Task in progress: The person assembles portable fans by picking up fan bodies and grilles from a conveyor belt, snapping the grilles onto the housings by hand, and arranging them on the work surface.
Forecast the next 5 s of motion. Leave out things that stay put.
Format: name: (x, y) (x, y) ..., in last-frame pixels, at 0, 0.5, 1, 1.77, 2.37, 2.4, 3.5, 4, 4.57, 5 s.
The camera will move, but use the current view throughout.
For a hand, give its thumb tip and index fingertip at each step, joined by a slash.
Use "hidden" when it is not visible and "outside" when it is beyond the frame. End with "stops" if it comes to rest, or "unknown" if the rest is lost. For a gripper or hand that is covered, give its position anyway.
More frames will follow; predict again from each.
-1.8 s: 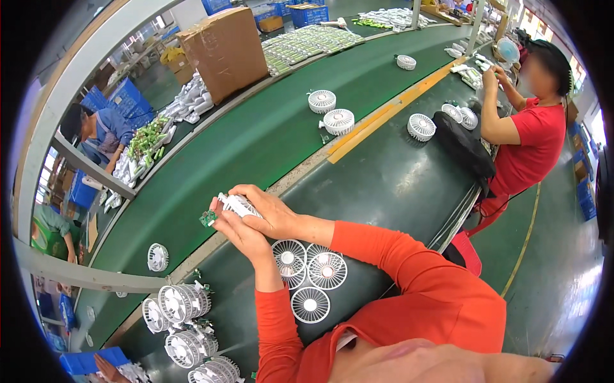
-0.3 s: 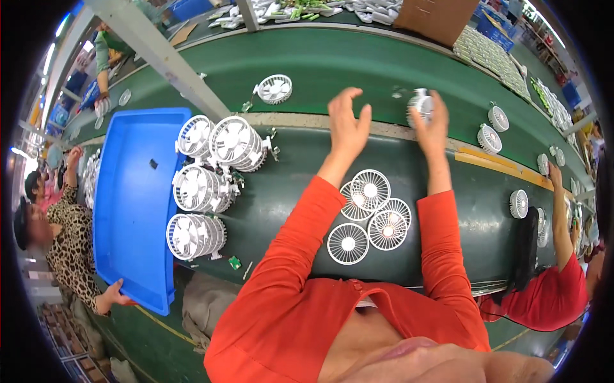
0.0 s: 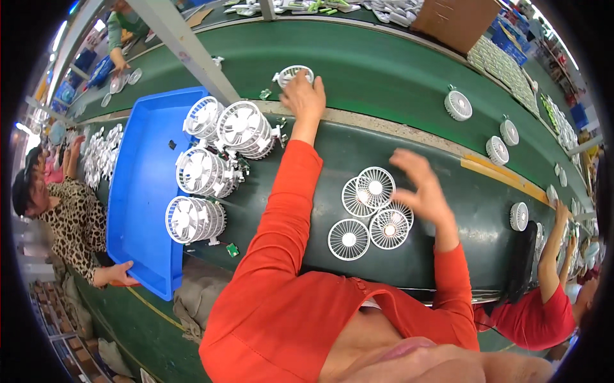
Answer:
white fan body with circuit board: (295, 79) (330, 93) (386, 116) (414, 129) (434, 119) (432, 118) (519, 148) stops
white fan body with circuit board: hidden hidden (254, 61) (254, 61) (254, 61) (254, 61) (275, 66) (325, 82) (372, 108) (366, 119)
round white fan grille: (374, 187) (372, 187) (395, 125) (386, 125) (392, 117) (389, 117) hidden hidden hidden hidden
round white fan grille: (360, 197) (360, 197) (360, 197) (360, 197) (360, 197) (360, 197) (360, 197) (359, 187) (397, 110) (381, 117)
left hand: (314, 81)/(301, 73) (321, 91)/(316, 81) (355, 99)/(348, 100) (368, 100)/(384, 104) (395, 111)/(390, 98) (389, 107)/(383, 94) (301, 71)/(289, 58) (306, 71)/(306, 69) (375, 111)/(375, 97) (355, 87)/(373, 95)
right hand: (390, 195)/(392, 160) (364, 209)/(360, 190) (389, 127)/(394, 113) (391, 125)/(393, 104) (404, 116)/(386, 100) (397, 119)/(389, 98) (368, 205)/(366, 170) (355, 210)/(349, 173) (388, 118)/(402, 90) (372, 127)/(385, 93)

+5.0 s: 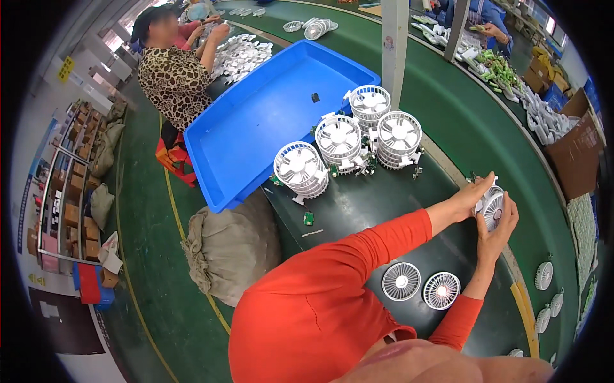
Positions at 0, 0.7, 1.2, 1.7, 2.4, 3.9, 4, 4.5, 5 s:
white fan body with circuit board: (489, 205) (495, 204) (543, 315) stops
white fan body with circuit board: (399, 132) (399, 132) (410, 124) (421, 115) (492, 216) (523, 243) (524, 259) stops
white fan body with circuit board: hidden hidden hidden hidden (398, 140) (398, 140) (398, 140) (436, 127) (498, 222)
round white fan grille: (494, 211) (501, 204) (544, 315) stops
round white fan grille: (441, 291) (441, 291) (441, 291) (445, 283) (499, 221) (526, 243) (526, 259) stops
round white fan grille: (445, 287) (445, 287) (445, 287) (445, 287) (445, 287) (445, 287) (445, 287) (455, 285) (500, 227)
left hand: (490, 173)/(494, 188) (500, 216)/(500, 193) (419, 125)/(442, 117) (411, 95)/(406, 87) (491, 189)/(492, 202) (436, 150)/(460, 143) (418, 135)/(440, 134) (419, 109)/(416, 100) (493, 198)/(497, 200)
right hand: (480, 212)/(505, 194) (503, 210)/(499, 194) (467, 265)/(484, 243) (426, 293)/(444, 263) (485, 221)/(513, 203) (500, 239)/(515, 229) (464, 260)/(479, 238) (439, 291)/(461, 265) (484, 227)/(516, 211)

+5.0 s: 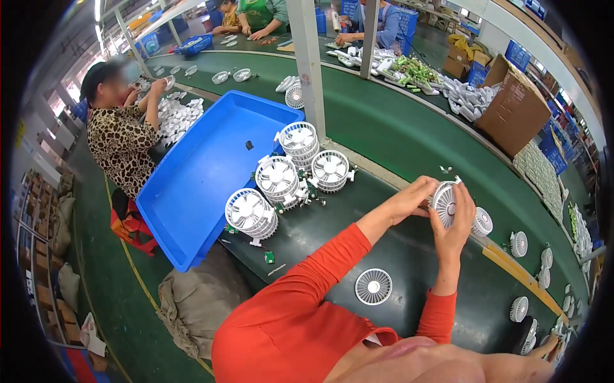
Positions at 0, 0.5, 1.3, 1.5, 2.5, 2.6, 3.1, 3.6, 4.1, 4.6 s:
white fan body with circuit board: (443, 202) (428, 206) (477, 205) (506, 235) stops
round white fan grille: (448, 206) (433, 207) (478, 205) (508, 234) stops
round white fan grille: (373, 286) (373, 286) (373, 286) (373, 286) (373, 286) (373, 286) (367, 280) (408, 256) (425, 246) (427, 248)
left hand: (431, 184)/(437, 185) (423, 185)/(438, 190) (424, 211)/(427, 203) (418, 215)/(422, 208) (420, 206)/(423, 204) (418, 203)/(421, 202) (416, 197)/(420, 193) (415, 198)/(419, 195) outside outside
right hand: (431, 211)/(455, 186) (424, 215)/(440, 187) (454, 202)/(471, 191) (466, 221)/(473, 215) (442, 232)/(447, 226) (429, 236)/(434, 231) (343, 290)/(358, 262) (395, 256)/(404, 244) (420, 242)/(419, 238) (425, 246)/(425, 240)

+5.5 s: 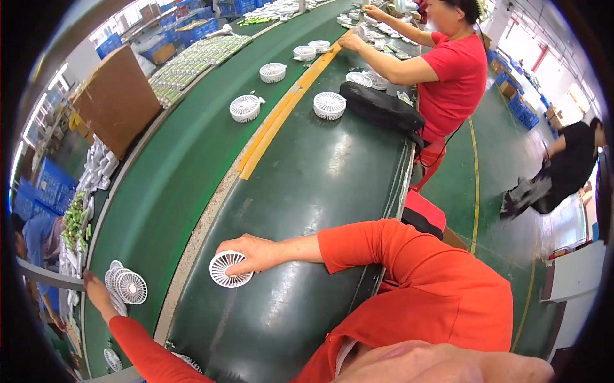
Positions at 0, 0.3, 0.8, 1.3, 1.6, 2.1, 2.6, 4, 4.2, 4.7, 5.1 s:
round white fan grille: (231, 268) (234, 262) (232, 262) (256, 308) stops
bunch of white fan grilles: (125, 285) (135, 273) (158, 258) (191, 250) (235, 250) (259, 254) stops
round white fan grille: hidden hidden hidden (227, 198) (228, 186) (228, 190) (218, 199) (264, 163) (265, 165) (265, 160) (263, 160)
left hand: (91, 266)/(86, 263) (108, 254)/(105, 254) (141, 230)/(144, 235) (153, 234)/(159, 235) (203, 236)/(205, 237) (176, 267)/(162, 265) (211, 269)/(200, 259) (370, 215)/(364, 194) unknown
right hand: (230, 271)/(221, 257) (232, 270)/(224, 257) (230, 264)/(223, 253) (223, 194)/(220, 194) (225, 180)/(224, 181) (223, 186)/(222, 186) (215, 195)/(215, 190) (261, 176)/(251, 155) (267, 186)/(252, 158) (267, 179)/(253, 155) (266, 179)/(253, 155)

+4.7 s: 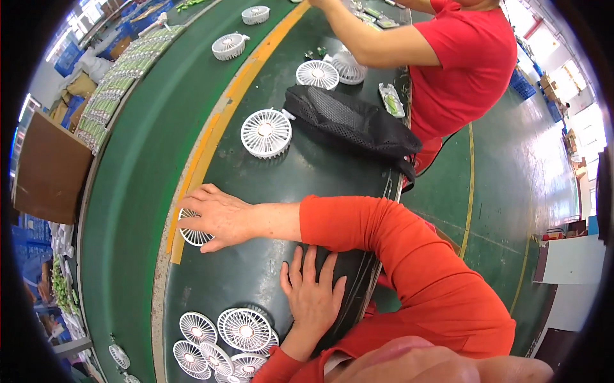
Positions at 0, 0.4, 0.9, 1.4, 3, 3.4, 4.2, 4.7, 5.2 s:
round white fan grille: (197, 225) (193, 227) (199, 203) (189, 190) (173, 208) (177, 198) (186, 183) (179, 225) (186, 212)
left hand: (339, 281)/(331, 257) (339, 278)/(330, 256) (338, 274)/(330, 252) (282, 290)/(275, 272) unknown
right hand: (205, 249)/(180, 225) (203, 248)/(179, 226) (204, 232)/(182, 206) (186, 224)/(169, 198) (181, 232)/(167, 205) (179, 227)/(163, 200) (182, 220)/(167, 195) (180, 263)/(160, 242) (180, 254)/(159, 234)

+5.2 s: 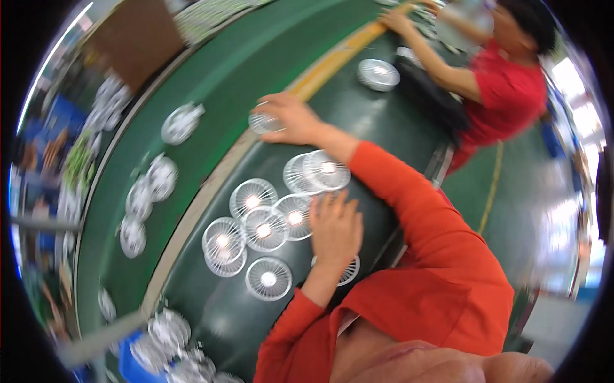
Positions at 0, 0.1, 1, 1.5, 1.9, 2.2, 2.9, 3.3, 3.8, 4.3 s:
white fan body with circuit board: (180, 124) (180, 124) (204, 112) (226, 177) (230, 169) (211, 166) (302, 53) stops
white fan body with circuit board: (161, 177) (161, 177) (161, 177) (161, 177) (161, 177) (161, 177) (220, 106) (205, 121) (156, 193) (204, 172)
round white fan grille: (267, 119) (284, 108) (192, 117) (208, 190) (207, 183) (200, 175) (301, 51) stops
round white fan grille: (327, 169) (327, 169) (327, 169) (327, 169) (327, 169) (327, 169) (277, 173) (275, 171) (236, 152) (230, 151)
left hand: (356, 216)/(353, 201) (365, 214)/(361, 199) (343, 217)/(346, 210) (164, 188)/(182, 161) (190, 198)/(172, 167) (203, 181)/(180, 166) (207, 104)/(203, 98) (188, 131)/(182, 127) (142, 197)/(135, 197) (177, 158)/(195, 138)
right hand: (264, 137)/(256, 110) (276, 126)/(267, 100) (202, 132)/(191, 108) (237, 216)/(200, 187) (218, 202)/(183, 159) (212, 174)/(184, 155) (291, 198)/(256, 173) (286, 195)/(254, 173) (239, 186)/(208, 145) (221, 195)/(194, 159)

